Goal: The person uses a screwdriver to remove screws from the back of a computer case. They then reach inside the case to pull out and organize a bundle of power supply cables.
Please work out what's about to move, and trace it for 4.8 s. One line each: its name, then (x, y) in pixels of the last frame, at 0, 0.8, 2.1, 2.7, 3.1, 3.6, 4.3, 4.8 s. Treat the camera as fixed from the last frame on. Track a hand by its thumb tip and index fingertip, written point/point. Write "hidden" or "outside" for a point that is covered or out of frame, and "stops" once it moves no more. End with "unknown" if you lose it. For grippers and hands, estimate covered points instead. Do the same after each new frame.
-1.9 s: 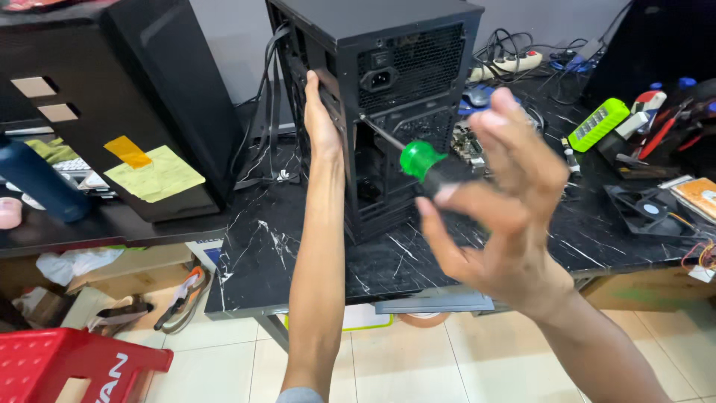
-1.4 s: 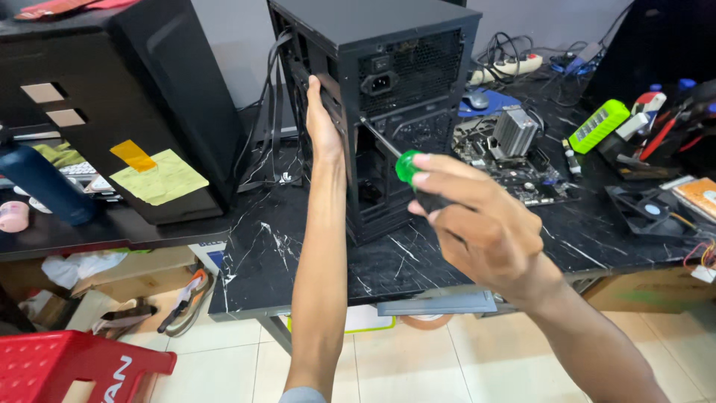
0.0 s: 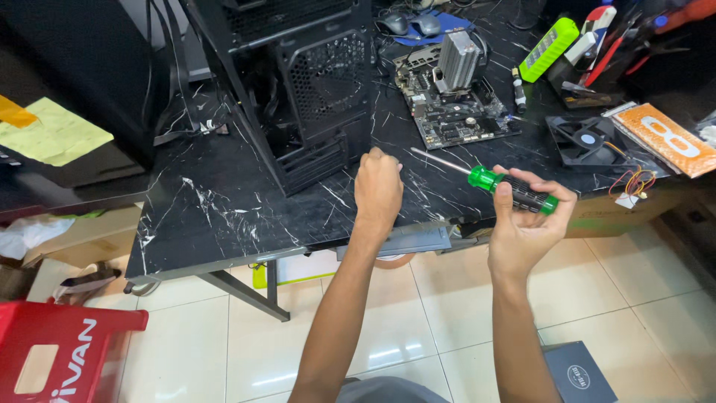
green and black screwdriver: (486, 179) (451, 186) (481, 144) (442, 118) (420, 49) outside outside outside
small metal screw: hidden (340, 159) (391, 126) (344, 93) outside outside outside outside
left hand: (398, 176)/(395, 173) (351, 171)/(332, 168) (403, 139)/(391, 131) (350, 100)/(346, 91) (286, 10)/outside outside outside outside
right hand: (505, 186)/(537, 197) (491, 213)/(530, 203) (517, 152)/(531, 139) (477, 127)/(492, 116) (447, 84)/(504, 65) (368, 46)/(447, 17) outside outside

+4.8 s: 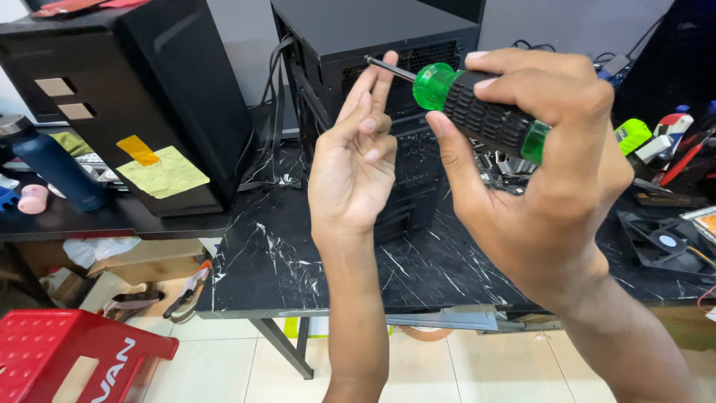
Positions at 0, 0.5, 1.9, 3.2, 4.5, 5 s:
green and black screwdriver: (436, 87) (423, 112) (433, 98) (431, 97) (413, 102) (560, 170)
left hand: (368, 105)/(380, 71) (374, 85)/(353, 60) (363, 70)/(358, 60) (380, 80)/(357, 60) (357, 77)/(358, 60) (434, 153)/(443, 143)
right hand: (434, 106)/(495, 99) (390, 167)/(479, 130) (402, 172)/(491, 94) (405, 137)/(492, 111) (390, 155)/(458, 145) (553, 208)/(671, 234)

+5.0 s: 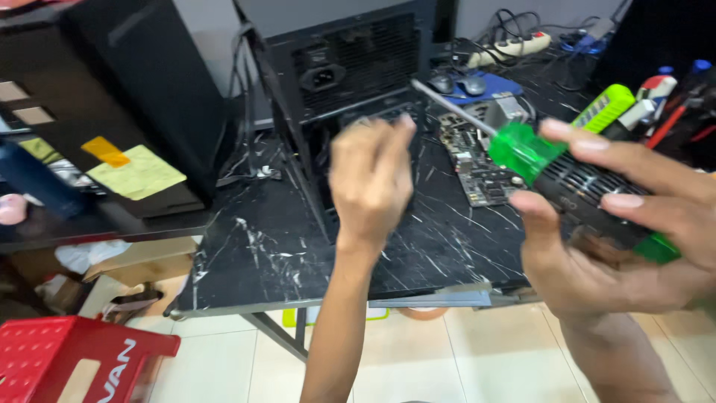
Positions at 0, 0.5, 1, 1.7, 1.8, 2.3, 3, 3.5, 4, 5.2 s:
green and black screwdriver: (519, 150) (521, 204) (557, 205) (523, 206) (529, 204) (536, 189) (508, 148) (503, 135) (508, 125) (492, 133)
small metal screw: hidden hidden hidden (403, 183) (408, 183) (443, 154) (435, 86) (430, 82) (443, 75) (427, 86)
left hand: (401, 139)/(409, 129) (452, 236)/(449, 232) (450, 201)/(452, 202) (408, 188)/(401, 187) (414, 189)/(407, 187) (443, 156)/(447, 155) (422, 106)/(425, 97) (421, 103)/(425, 95) (436, 114)/(436, 91) (437, 108)/(453, 84)
right hand: (515, 190)/(630, 212) (535, 208)/(573, 213) (608, 228)/(648, 222) (575, 219)/(614, 219) (580, 222)/(618, 216) (566, 209)/(599, 193) (506, 190)/(548, 184) (504, 176)/(542, 172) (502, 171)/(573, 147) (480, 169)/(546, 154)

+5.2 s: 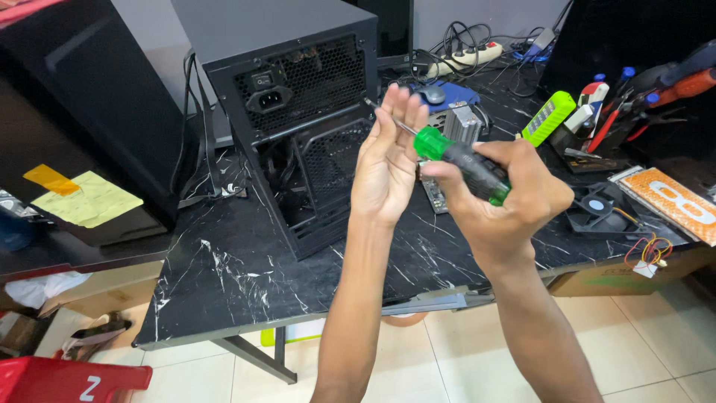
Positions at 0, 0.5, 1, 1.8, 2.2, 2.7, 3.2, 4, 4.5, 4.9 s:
green and black screwdriver: (431, 143) (425, 145) (425, 146) (418, 149) (417, 144) (415, 145) (404, 145) (441, 188) (467, 147) (392, 102)
open black computer case: (291, 114) (291, 114) (291, 114) (291, 114) (291, 114) (291, 114) (291, 114) (291, 114) (291, 114) (302, 129)
left hand: (385, 118)/(398, 94) (381, 122)/(392, 109) (381, 115)/(395, 119) (379, 119)/(389, 116) (390, 129)/(389, 103) (382, 114)/(397, 118) (380, 124)/(387, 100) (410, 149)/(422, 130) (336, 172)/(246, 194) (309, 183)/(244, 178)
right hand: (422, 179)/(482, 160) (417, 184)/(472, 163) (410, 183)/(456, 163) (420, 194)/(468, 164) (423, 178)/(468, 151) (404, 208)/(471, 164) (400, 182)/(427, 179) (437, 230)/(477, 203) (430, 151)/(436, 166) (340, 123)/(380, 124)

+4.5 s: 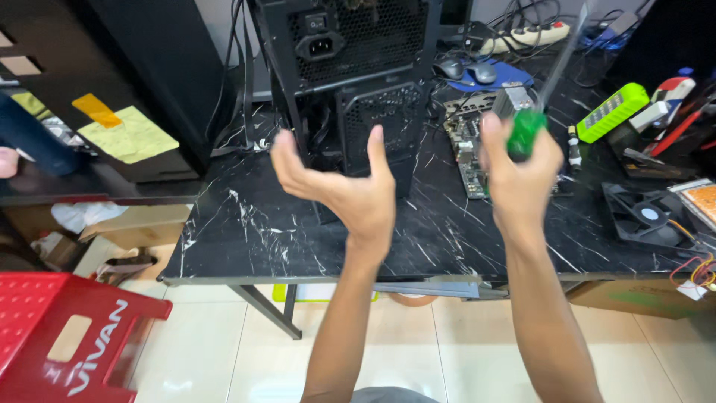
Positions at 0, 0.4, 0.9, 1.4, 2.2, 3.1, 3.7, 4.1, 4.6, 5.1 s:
green and black screwdriver: (528, 125) (453, 65) (411, 90) (406, 72) (407, 79) (427, 122) (418, 139) (411, 119) (413, 113) (421, 168)
open black computer case: (352, 84) (352, 84) (310, 105) (272, 109) (277, 112) (295, 96) stops
bundle of black power cables: hidden hidden hidden hidden (300, 100) (300, 100) (340, 103) (336, 116) (302, 164) (319, 182)
left hand: (383, 133)/(288, 142) (351, 142)/(286, 127) (293, 153)/(226, 136) (350, 176)/(240, 168) (249, 204)/(159, 138) (281, 163)/(234, 147) (360, 60)/(323, 83) (349, 72)/(370, 77) (320, 78)/(306, 86) (337, 134)/(341, 162)
right hand: (485, 125)/(488, 143) (392, 82)/(435, 88) (362, 109)/(394, 114) (370, 94)/(392, 95) (362, 110)/(401, 95) (383, 142)/(425, 114) (384, 156)/(407, 143) (363, 137)/(407, 135) (370, 136)/(411, 122) (400, 167)/(422, 185)

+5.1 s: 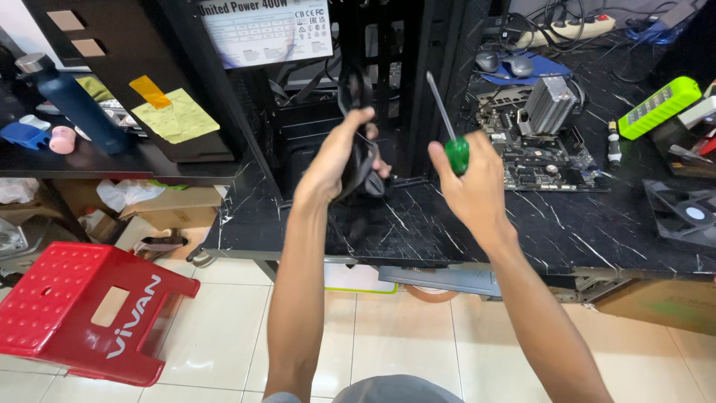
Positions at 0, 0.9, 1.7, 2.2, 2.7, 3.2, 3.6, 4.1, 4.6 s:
green and black screwdriver: (456, 152) (459, 199) stops
bundle of black power cables: (360, 157) (397, 152) (379, 193) (391, 194) (365, 195) (386, 194) (418, 178) (417, 214) (433, 224)
left hand: (376, 114)/(378, 143) (383, 74)/(393, 84) (392, 151)/(388, 118) (399, 89)/(365, 90) (350, 94)/(351, 114) (391, 142)/(347, 125) (369, 166)/(397, 132) (396, 251)/(445, 193) (427, 237)/(425, 225)
right hand: (435, 150)/(455, 170) (445, 211)/(467, 203) (391, 306)/(382, 268) (400, 313)/(378, 296) (403, 275)/(402, 247) (409, 239)/(420, 223) (439, 170)/(451, 210) (430, 259)/(424, 227) (451, 259)/(443, 207)

